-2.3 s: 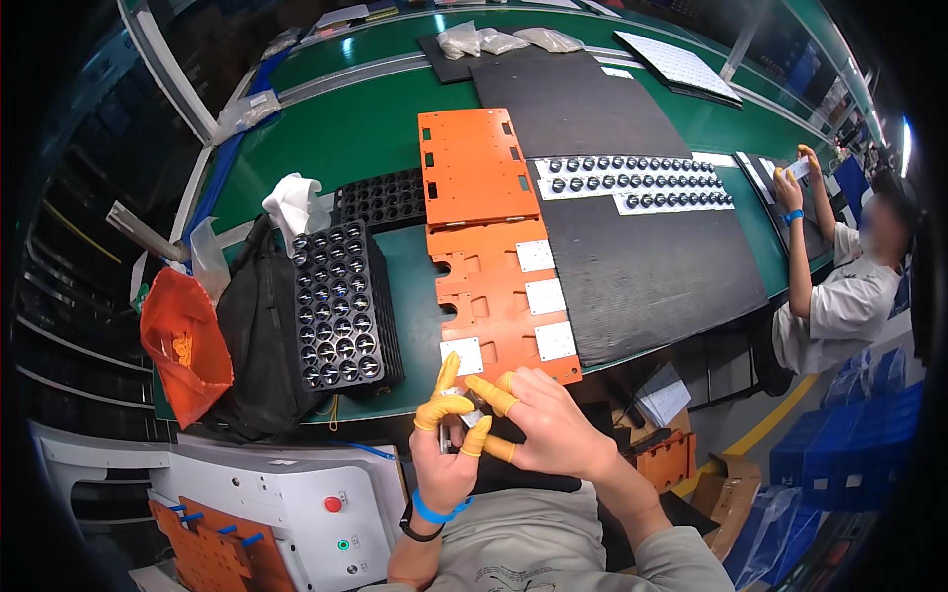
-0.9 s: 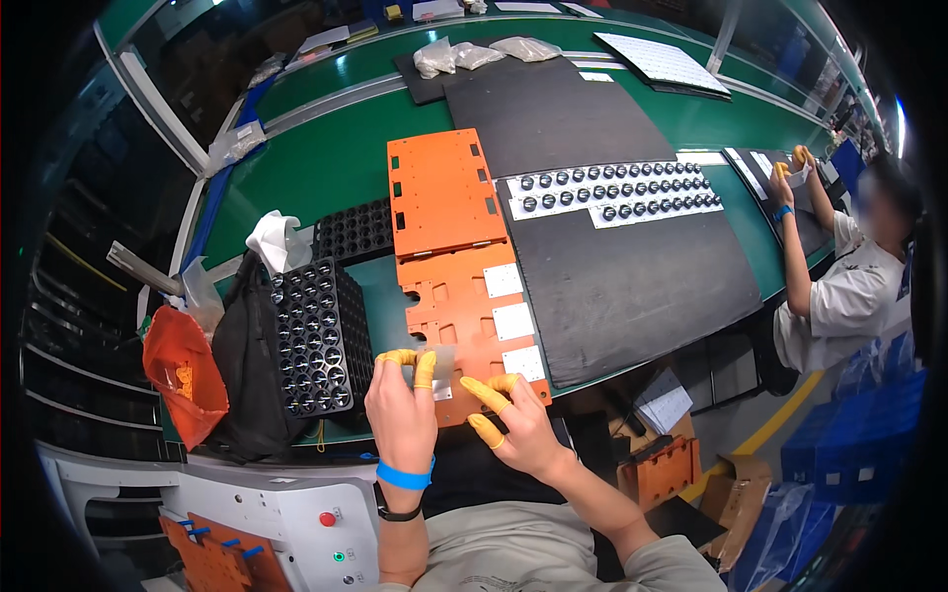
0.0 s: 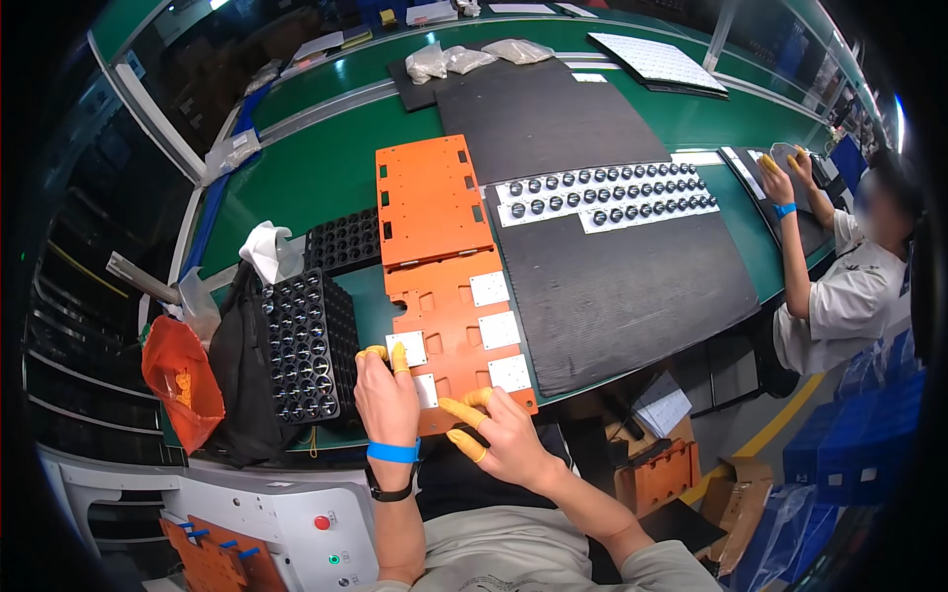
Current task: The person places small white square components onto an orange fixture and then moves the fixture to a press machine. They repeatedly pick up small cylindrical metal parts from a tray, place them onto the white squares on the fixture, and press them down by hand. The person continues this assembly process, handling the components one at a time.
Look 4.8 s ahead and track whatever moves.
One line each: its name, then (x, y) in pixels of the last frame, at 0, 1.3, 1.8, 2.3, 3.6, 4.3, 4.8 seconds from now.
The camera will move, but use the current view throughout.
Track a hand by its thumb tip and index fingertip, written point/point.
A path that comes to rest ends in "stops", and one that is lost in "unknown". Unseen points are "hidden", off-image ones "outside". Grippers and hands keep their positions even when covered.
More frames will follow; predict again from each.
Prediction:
white square plate: hidden hidden hidden hidden (380, 455) (359, 469) (345, 459)
left hand: (395, 352)/(386, 355) (401, 359)/(391, 361) (417, 367)/(401, 352) (435, 372)/(415, 353) (405, 466)/(369, 416) (340, 483)/(363, 421) (317, 486)/(342, 417)
right hand: (452, 436)/(445, 402) (452, 435)/(442, 406) (455, 431)/(445, 405) (459, 429)/(456, 413) (299, 335)/(301, 295) (279, 301)/(299, 286) (368, 435)/(353, 409)

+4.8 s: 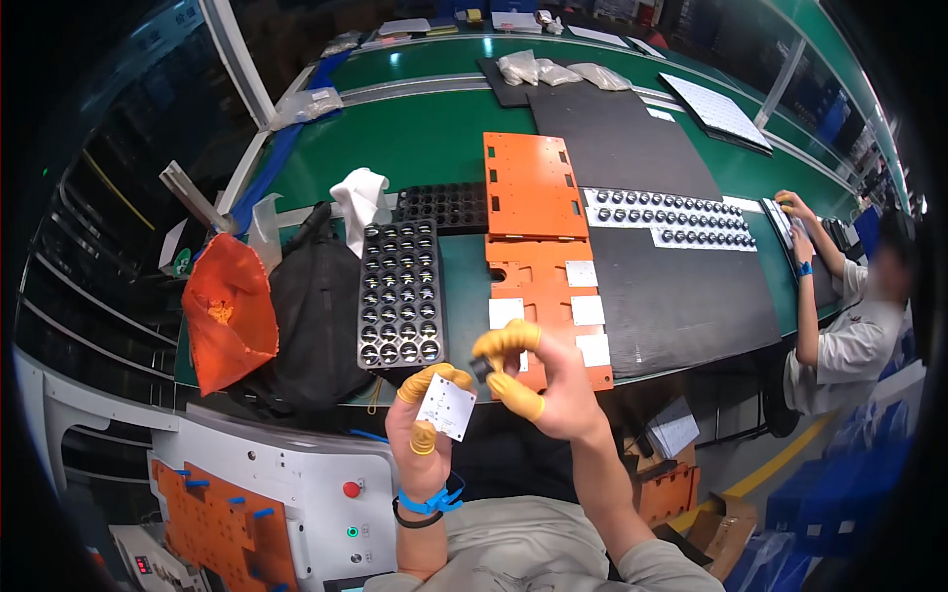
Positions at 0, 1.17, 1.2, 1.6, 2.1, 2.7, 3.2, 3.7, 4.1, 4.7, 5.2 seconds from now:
white square plate: (446, 407) (503, 403) (503, 403) (503, 406) (510, 407) (510, 405) (517, 399) (549, 404) (566, 386) (507, 303) (478, 272)
small black cylindrical part: (481, 367) (510, 399) (510, 399) (511, 402) (518, 404) (517, 401) (520, 391) (551, 393) (561, 379) hidden hidden
left hand: (419, 431)/(440, 366) (517, 425)/(490, 366) (517, 425)/(491, 366) (504, 414)/(502, 372) (516, 416)/(511, 373) (514, 410)/(511, 373) (507, 400)/(510, 368) (525, 400)/(536, 378) (564, 391)/(553, 368) (502, 300)/(488, 301) (466, 275)/(456, 275)
right hand: (483, 381)/(477, 351) (515, 410)/(511, 375) (515, 410)/(512, 377) (513, 414)/(516, 383) (516, 419)/(523, 388) (519, 413)/(524, 383) (512, 419)/(524, 378) (531, 398)/(549, 367) (557, 391)/(558, 356) (536, 371)/(566, 324) (544, 372)/(567, 324)

